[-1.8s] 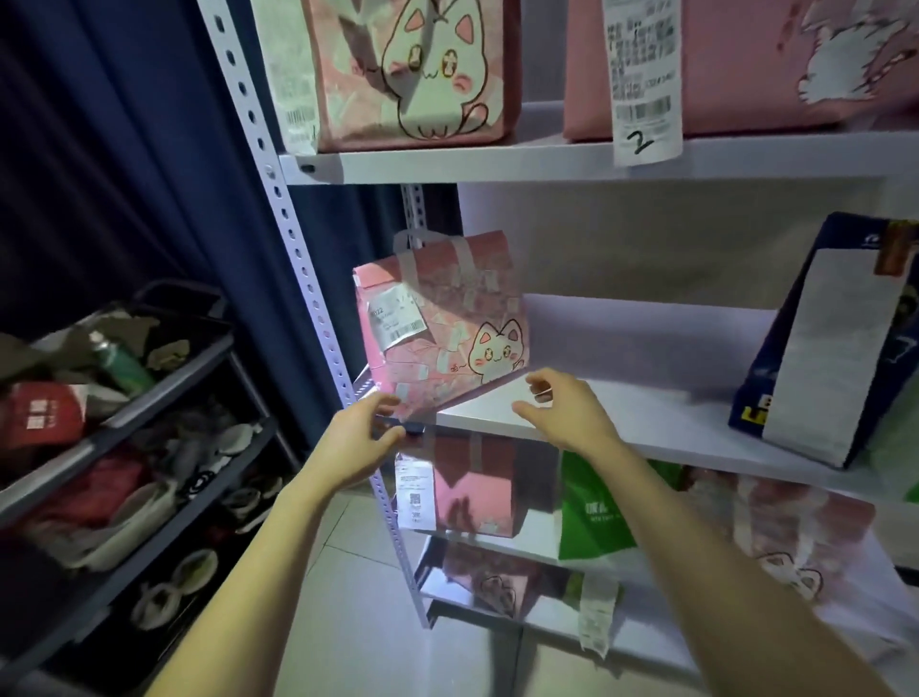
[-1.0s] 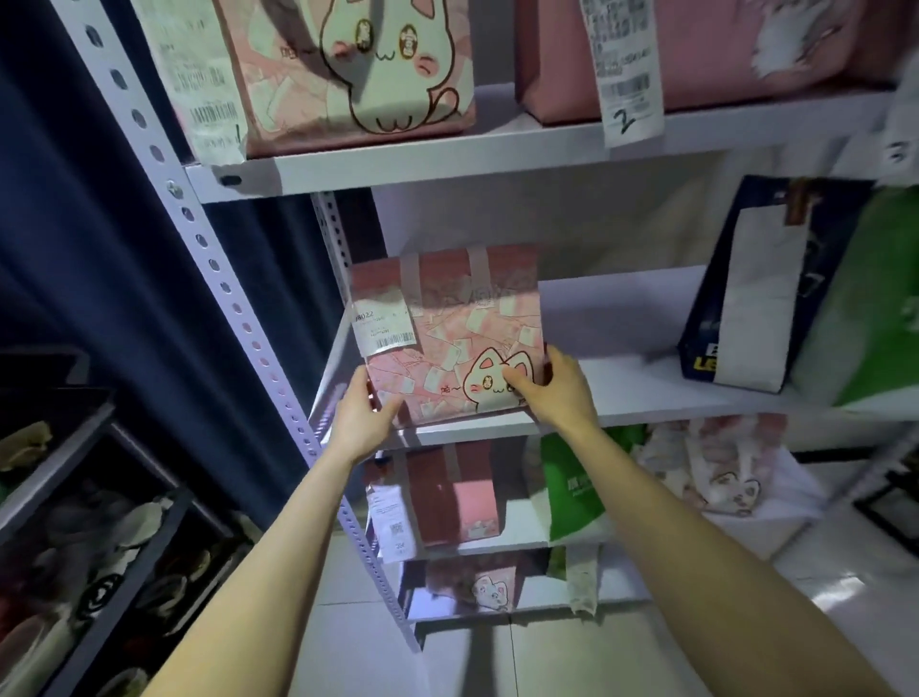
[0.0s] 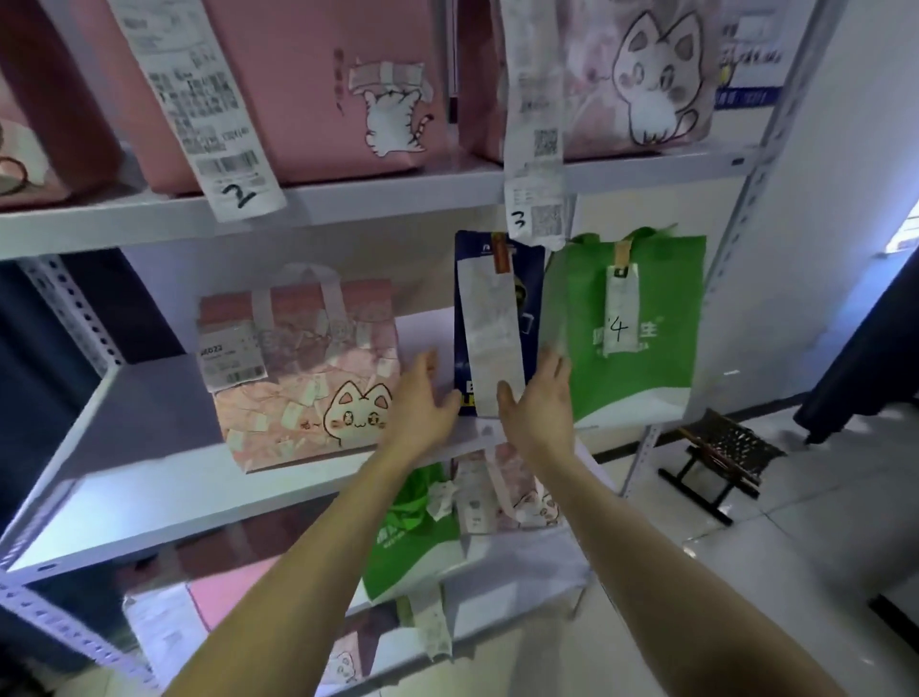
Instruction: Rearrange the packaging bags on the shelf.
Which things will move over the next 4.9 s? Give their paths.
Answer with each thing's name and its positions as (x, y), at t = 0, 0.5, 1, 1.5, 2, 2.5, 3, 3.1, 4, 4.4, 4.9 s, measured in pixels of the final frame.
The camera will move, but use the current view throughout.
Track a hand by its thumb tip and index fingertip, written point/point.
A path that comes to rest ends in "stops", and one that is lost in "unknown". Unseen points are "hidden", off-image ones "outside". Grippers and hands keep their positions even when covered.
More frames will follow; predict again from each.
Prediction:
blue paper bag with long white receipt: (497, 323) (504, 376) (157, 603) (0, 491) (62, 432) (66, 425) (42, 429) stops
left hand: (459, 390)/(437, 349) (462, 406)/(462, 400) (108, 631)/(115, 636) outside (25, 471)/(35, 462) (25, 468)/(41, 461) (17, 511)/outside (33, 553)/(20, 524) outside outside/(410, 659) (514, 511)/(510, 492)
right hand: (504, 382)/(544, 348) (526, 421)/(528, 409) (327, 630)/(335, 609) (209, 547)/(214, 541) (202, 492)/(210, 479) (183, 506)/(188, 496) (185, 564)/(196, 549) (188, 590)/(197, 578) outside (537, 674)/(531, 650) (624, 491)/(620, 470)

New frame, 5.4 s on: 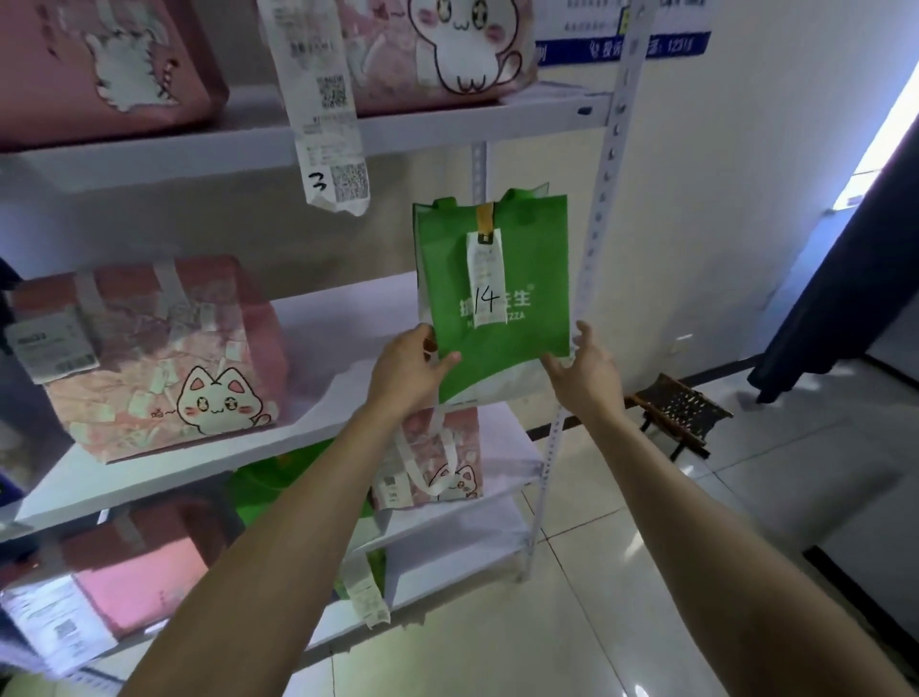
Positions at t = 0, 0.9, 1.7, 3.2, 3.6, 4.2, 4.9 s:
pink patterned cat bag with small printed label: (151, 356) (151, 356) (163, 345) (474, 409) (448, 394) (277, 365) (312, 343)
green pizza bag with receipt marked 14: (495, 299) (342, 312) (342, 308) (316, 320) (327, 310) (98, 352) (79, 358)
left hand: (459, 352)/(442, 346) (288, 381)/(286, 362) (91, 401)/(86, 403) (285, 413)/(275, 402) (291, 357)/(291, 361) (50, 414)/(45, 424) (8, 421)/(9, 426)
right hand: (544, 353)/(572, 326) (423, 353)/(409, 348) (211, 402)/(254, 338) (585, 414)/(580, 437) (551, 397)/(544, 405) (383, 343)/(374, 339) (406, 339)/(402, 341)

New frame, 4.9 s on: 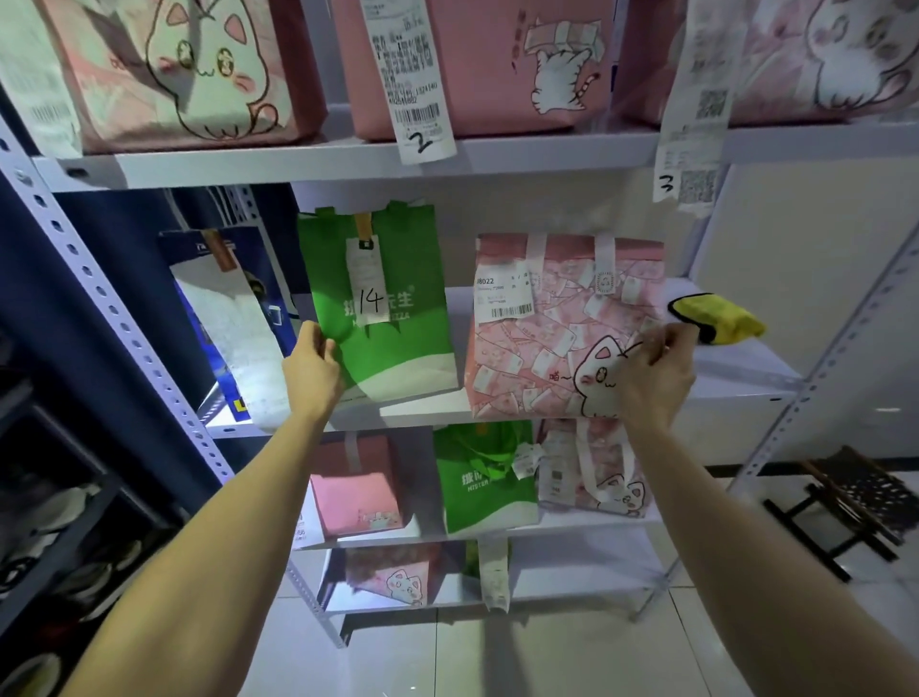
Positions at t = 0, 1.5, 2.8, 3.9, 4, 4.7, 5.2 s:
pink patterned cat bag with small printed label: (563, 328) (550, 332) (630, 414) (589, 591) (586, 572) (584, 560) (584, 560)
left hand: (326, 343)/(325, 347) (437, 422)/(405, 375) (541, 451)/(530, 438) (550, 601)/(541, 591) (546, 586)/(539, 577) (541, 611)/(535, 588) (546, 640)/(542, 623)
right hand: (663, 341)/(657, 342) (630, 371)/(627, 340) (739, 440)/(737, 441) (652, 614)/(645, 610) (642, 596)/(638, 594) (636, 609)/(636, 587) (629, 632)/(621, 621)

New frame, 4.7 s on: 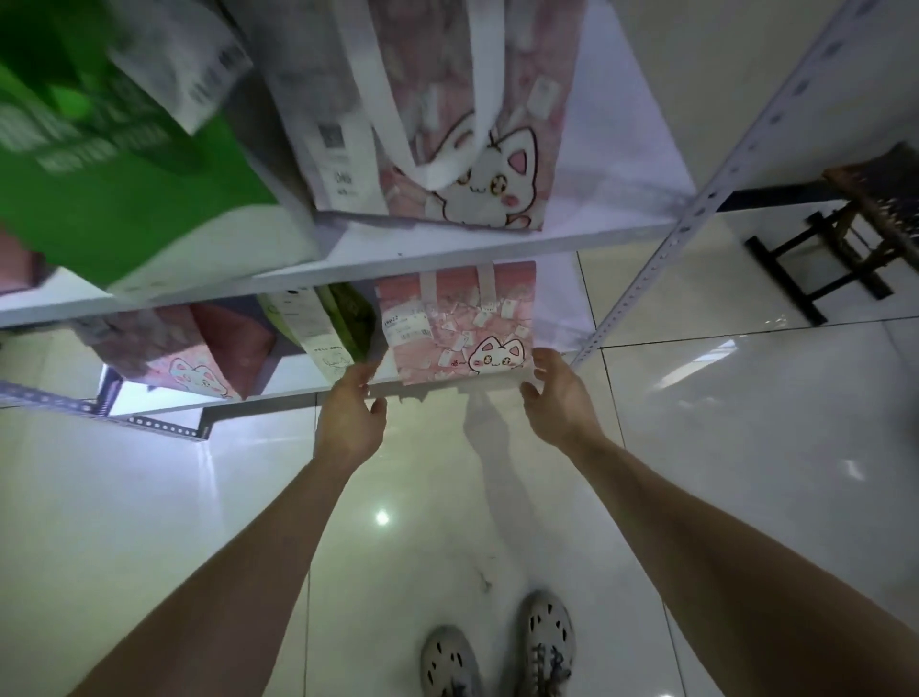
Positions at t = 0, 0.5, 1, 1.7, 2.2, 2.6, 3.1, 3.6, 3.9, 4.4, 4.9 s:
pink patterned cat bag with label marked 39: (175, 352) (175, 352) (175, 352) (175, 352) (175, 352) (178, 331) (91, 426) outside hidden hidden hidden
left hand: (377, 400)/(372, 369) (304, 466)/(312, 436) (80, 559)/(103, 533) outside (89, 436)/(87, 421) (144, 371)/(139, 364) (33, 470)/(43, 455) outside unknown
right hand: (528, 386)/(536, 356) (474, 440)/(471, 418) (238, 496)/(251, 465) outside/(19, 538) (176, 444)/(207, 430) (219, 386)/(251, 357) (169, 484)/(207, 434) (36, 659)/(95, 530) outside unknown

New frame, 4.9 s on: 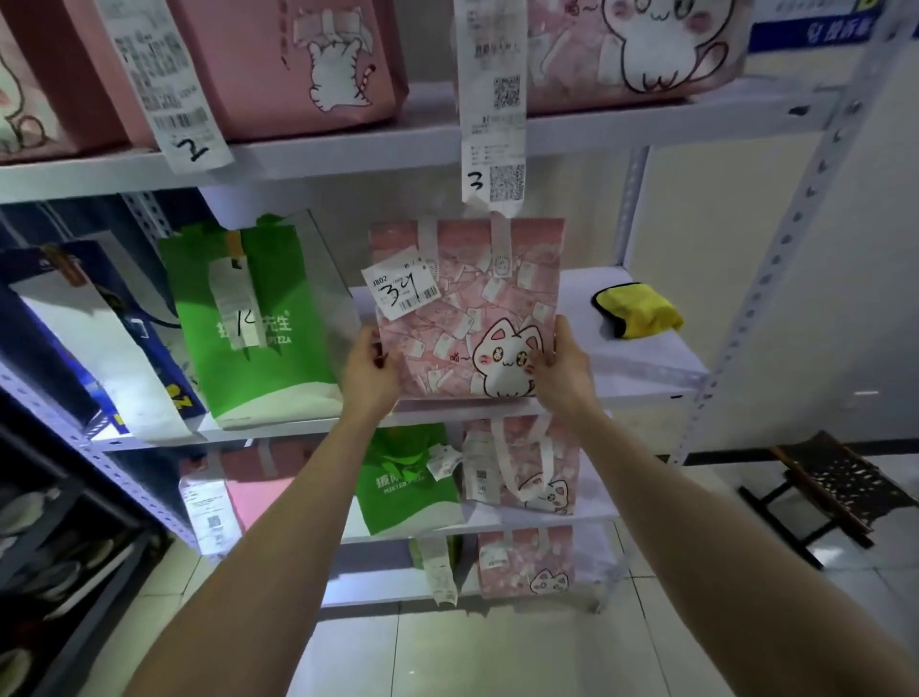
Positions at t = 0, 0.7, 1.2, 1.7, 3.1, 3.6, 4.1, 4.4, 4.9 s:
pink patterned cat bag with label marked 39: (467, 309) (458, 314) (475, 354) stops
green Mister Pizza bag with small white tag: (406, 479) (406, 479) (406, 479) (406, 479) (406, 479) (401, 471) (386, 501) (365, 577) (316, 663)
left hand: (397, 353)/(395, 339) (402, 383)/(385, 361) (359, 490)/(358, 464) (247, 673)/(262, 630) (378, 528)/(381, 490) (368, 486)/(338, 476) (350, 527)/(347, 510) (329, 582)/(332, 577) (292, 687)/(298, 676)
right hand: (543, 355)/(535, 330) (526, 382)/(531, 363) (503, 460)/(510, 441) (381, 654)/(390, 621) (481, 562)/(484, 550) (480, 561)/(481, 558) (449, 558)/(473, 535) (419, 590)/(428, 593) (377, 651)/(381, 650)

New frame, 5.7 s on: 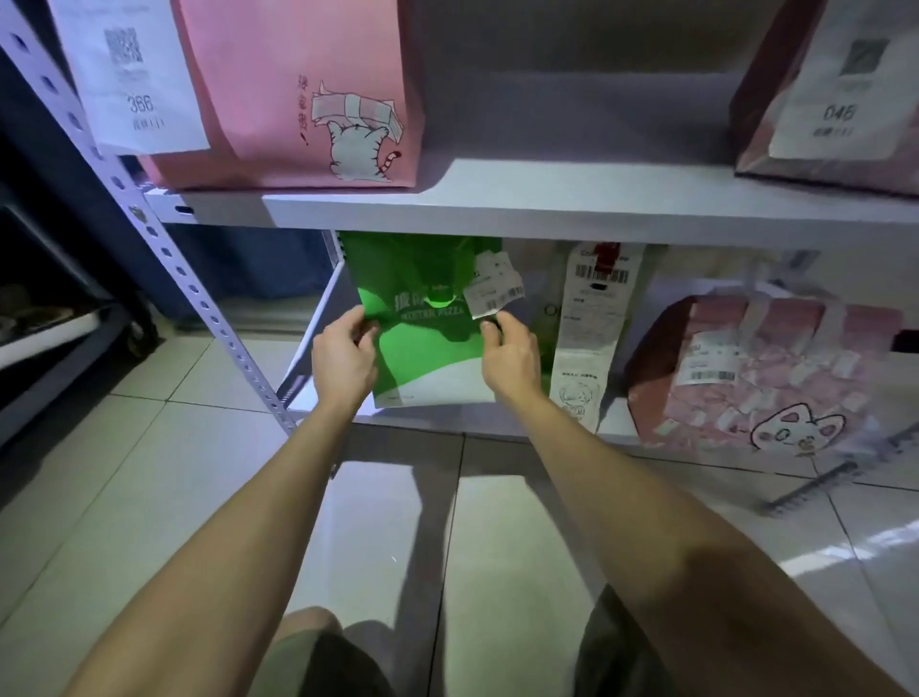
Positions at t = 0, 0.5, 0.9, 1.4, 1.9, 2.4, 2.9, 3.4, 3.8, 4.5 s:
green Mister Pizza bag with small white tag: (428, 319) (440, 342) stops
narrow light green bag with long receipt: (592, 328) (592, 328) (584, 333) (595, 410) (716, 69) outside outside outside outside outside
plain pink bag with receipt 366: (251, 89) (251, 89) (251, 89) (251, 89) (251, 89) (251, 89) (251, 89) (251, 89) (251, 89) (260, 29)
left hand: (370, 332)/(381, 324) (385, 377)/(370, 365) (538, 360)/(525, 347) (527, 402)/(526, 406) (603, 52)/(649, 18) (568, 122)/(549, 71) (557, 172)/(545, 97) (542, 172)/(534, 106) (189, 123)/(178, 80) (160, 114)/(134, 109)
right hand: (492, 326)/(484, 335) (525, 391)/(517, 383) (593, 348)/(613, 348) (616, 419)/(610, 430) (802, 58)/(782, 87) (624, 111)/(645, 107) (603, 160)/(657, 128) (641, 130)/(719, 93) (379, 81)/(422, 38) (383, 130)/(392, 120)

